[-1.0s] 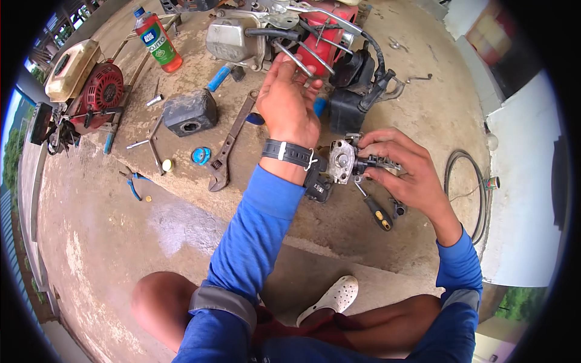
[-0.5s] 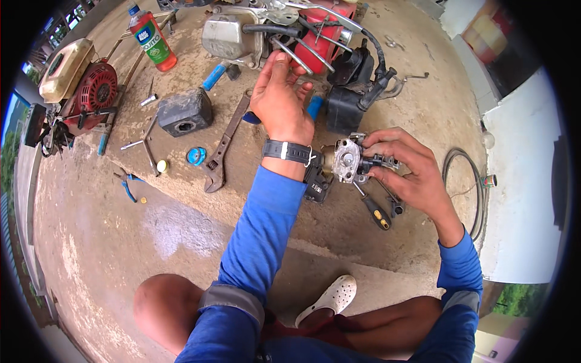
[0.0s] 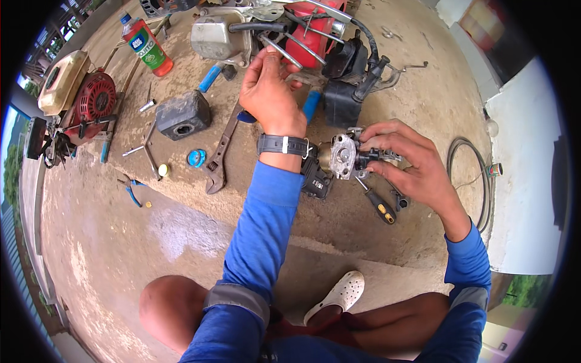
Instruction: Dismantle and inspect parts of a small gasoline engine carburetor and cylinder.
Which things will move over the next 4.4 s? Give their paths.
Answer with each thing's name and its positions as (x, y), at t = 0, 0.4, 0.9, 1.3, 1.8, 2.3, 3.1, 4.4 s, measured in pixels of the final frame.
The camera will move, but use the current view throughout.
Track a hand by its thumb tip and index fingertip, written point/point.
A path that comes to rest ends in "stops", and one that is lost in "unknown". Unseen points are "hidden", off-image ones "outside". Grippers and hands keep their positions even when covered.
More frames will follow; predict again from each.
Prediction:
small flat carburetor gasket: hidden hidden (273, 40) (275, 39) (277, 39) (282, 43) (291, 51) (304, 139)
left hand: (271, 50)/(270, 48) (273, 47)/(272, 46) (282, 45)/(276, 45) (284, 46)/(278, 45) (283, 46)/(279, 43) (290, 51)/(282, 47) (303, 54)/(298, 44) (311, 139)/(301, 113)

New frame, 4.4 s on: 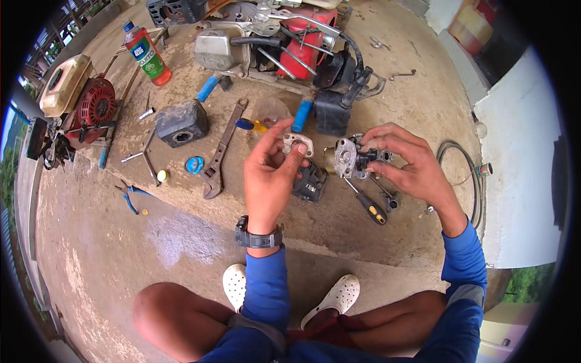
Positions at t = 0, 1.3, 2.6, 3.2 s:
metal carburetor: (357, 157) (345, 158) (325, 115) (335, 108)
small flat carburetor gasket: (298, 144) (167, 120) stops
left hand: (304, 144)/(294, 121) (167, 120)/(157, 116) (317, 133)/(298, 99) (328, 117)/(311, 90)
right hand: (371, 167)/(368, 146) (363, 167)/(358, 144) (336, 121)/(347, 99) (342, 112)/(352, 94)

